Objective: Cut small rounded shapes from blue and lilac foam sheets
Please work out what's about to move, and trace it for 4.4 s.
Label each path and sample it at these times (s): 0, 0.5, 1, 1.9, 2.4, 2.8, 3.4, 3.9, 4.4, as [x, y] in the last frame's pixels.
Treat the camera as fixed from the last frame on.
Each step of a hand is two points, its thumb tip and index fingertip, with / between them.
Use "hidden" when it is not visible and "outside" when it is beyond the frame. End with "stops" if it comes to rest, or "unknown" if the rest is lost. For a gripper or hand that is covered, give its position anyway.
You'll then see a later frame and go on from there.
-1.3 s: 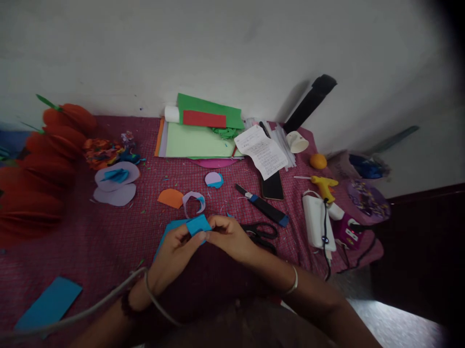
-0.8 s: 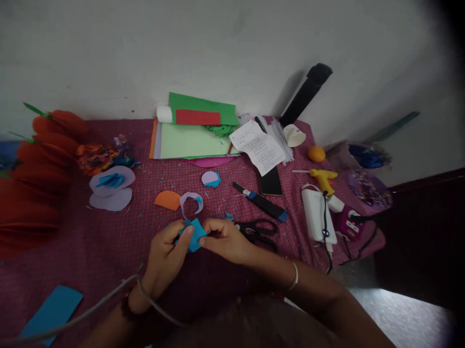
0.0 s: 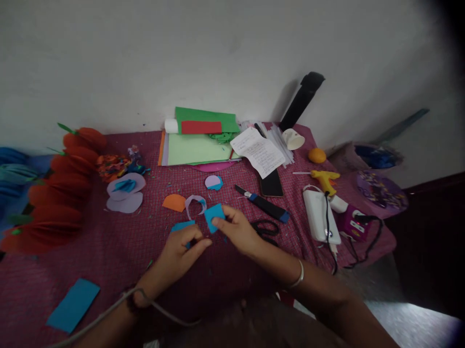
small blue foam squares: [214, 217] [230, 197] [230, 197] [230, 201] [230, 215] [229, 210] [229, 209] [238, 196] [236, 205]
left hand: [204, 235]/[198, 246] [209, 184]/[218, 179] [209, 185]/[217, 181] [224, 206]/[223, 209] [223, 214]/[222, 214] [227, 214]/[230, 199] [226, 207]/[228, 204] [221, 200]/[226, 204] [223, 205]/[222, 207]
right hand: [211, 217]/[213, 219] [232, 202]/[236, 204] [232, 202]/[238, 205] [228, 212]/[226, 202] [236, 203]/[238, 206] [237, 200]/[239, 204] [233, 206]/[238, 212] [249, 189]/[249, 194] [243, 193]/[246, 198]

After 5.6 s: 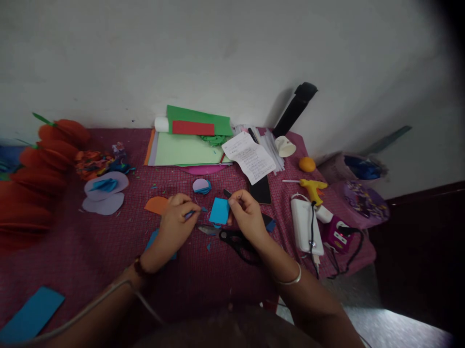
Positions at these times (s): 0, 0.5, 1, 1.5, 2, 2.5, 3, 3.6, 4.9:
small blue foam squares: [219, 211] [214, 215] [211, 211] [214, 216] [211, 205] [209, 209] [208, 209] [211, 208] [214, 210]
left hand: [199, 210]/[203, 214] [201, 215]/[205, 216] [204, 212]/[204, 215] [208, 216]/[208, 212] [204, 210]/[205, 203] [203, 211]/[210, 207] [205, 212]/[204, 218] [207, 213]/[205, 203] [205, 213]/[207, 211]
right hand: [228, 198]/[231, 204] [222, 202]/[225, 206] [218, 206]/[221, 199] [215, 211]/[213, 214] [219, 207]/[217, 210] [215, 210]/[211, 210] [217, 211]/[213, 214] [213, 211]/[214, 213] [213, 215]/[212, 214]

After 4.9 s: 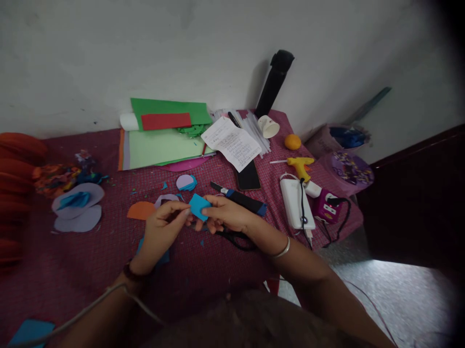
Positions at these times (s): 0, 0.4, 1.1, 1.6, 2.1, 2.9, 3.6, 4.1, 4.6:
small blue foam squares: [200, 207] [199, 208] [199, 209] [205, 210] [204, 208] [202, 207] [207, 211] [198, 213] [196, 218]
left hand: [189, 212]/[192, 210] [191, 214]/[191, 208] [193, 210]/[189, 220] [205, 223]/[198, 225] [202, 220]/[196, 228] [199, 215]/[195, 223] [203, 219]/[198, 229] [197, 217]/[196, 214] [191, 222]/[195, 216]
right hand: [199, 212]/[198, 211] [198, 215]/[200, 212] [198, 219]/[200, 218] [200, 207]/[205, 207] [199, 205]/[204, 206] [200, 203]/[201, 200] [199, 206]/[196, 208] [204, 203]/[205, 204] [201, 211]/[196, 208]

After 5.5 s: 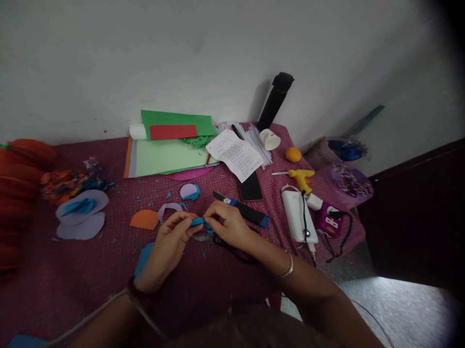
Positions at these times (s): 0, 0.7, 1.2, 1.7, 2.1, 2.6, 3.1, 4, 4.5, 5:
small blue foam squares: [198, 222] [196, 220] [197, 220] [196, 222] [198, 221] [196, 223] [196, 223] [197, 213] [199, 219] [207, 214]
right hand: [207, 218]/[206, 223] [205, 219]/[205, 218] [205, 220]/[207, 220] [205, 221]/[205, 227] [206, 217]/[208, 223] [206, 218]/[211, 221] [207, 221]/[201, 226] [207, 216]/[207, 219] [206, 220]/[204, 208] [209, 214]/[211, 218]

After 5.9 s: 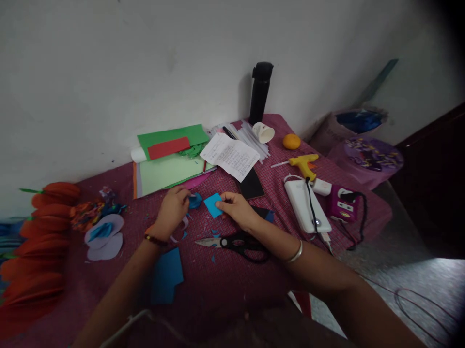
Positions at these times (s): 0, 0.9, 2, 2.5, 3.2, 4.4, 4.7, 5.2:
small blue foam squares: [214, 205] [208, 212] [207, 218] [203, 224] stops
small rounded lilac foam piece: [189, 196] [190, 221] [203, 227] [202, 233] stops
left hand: [186, 198]/[193, 197] [192, 223]/[190, 229] [199, 226]/[195, 231] [202, 230]/[197, 235] stops
right hand: [213, 205]/[219, 205] [208, 213]/[213, 214] [205, 224]/[211, 224] [198, 229]/[208, 228] [199, 228]/[208, 224] [205, 224]/[211, 227] stops

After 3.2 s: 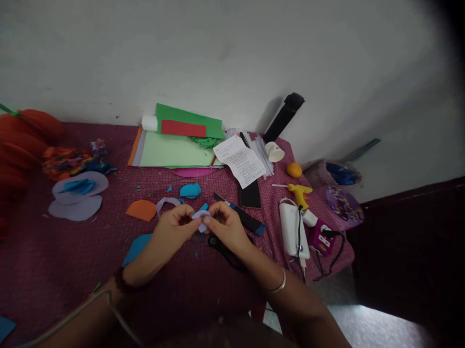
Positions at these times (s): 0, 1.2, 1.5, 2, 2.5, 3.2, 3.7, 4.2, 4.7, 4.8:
small blue foam squares: [203, 211] [206, 211] [205, 211] [204, 212] [202, 208] [194, 208] [185, 211] [153, 191] [137, 158] [138, 160]
small rounded lilac foam piece: [201, 219] [202, 220] [202, 220] [202, 222] [200, 217] [197, 214] [189, 217] [162, 197] [147, 167] [149, 167]
black-handled scissors: [218, 245] [218, 245] [218, 245] [218, 245] [218, 245] [218, 245] [218, 245] [221, 240] [202, 197] [195, 196]
left hand: [203, 218]/[196, 223] [204, 220]/[197, 221] [204, 220]/[198, 221] [205, 219]/[197, 222] [202, 216]/[194, 221] [205, 219]/[197, 211] [198, 219]/[193, 215] [173, 200]/[162, 206] [160, 165]/[149, 169] [163, 166]/[154, 169]
right hand: [202, 218]/[209, 217] [207, 215]/[212, 220] [207, 216]/[212, 220] [205, 217]/[211, 221] [204, 216]/[209, 212] [201, 219]/[207, 222] [205, 221]/[205, 222] [244, 258]/[227, 242] [216, 245]/[193, 196] [212, 242]/[184, 196]

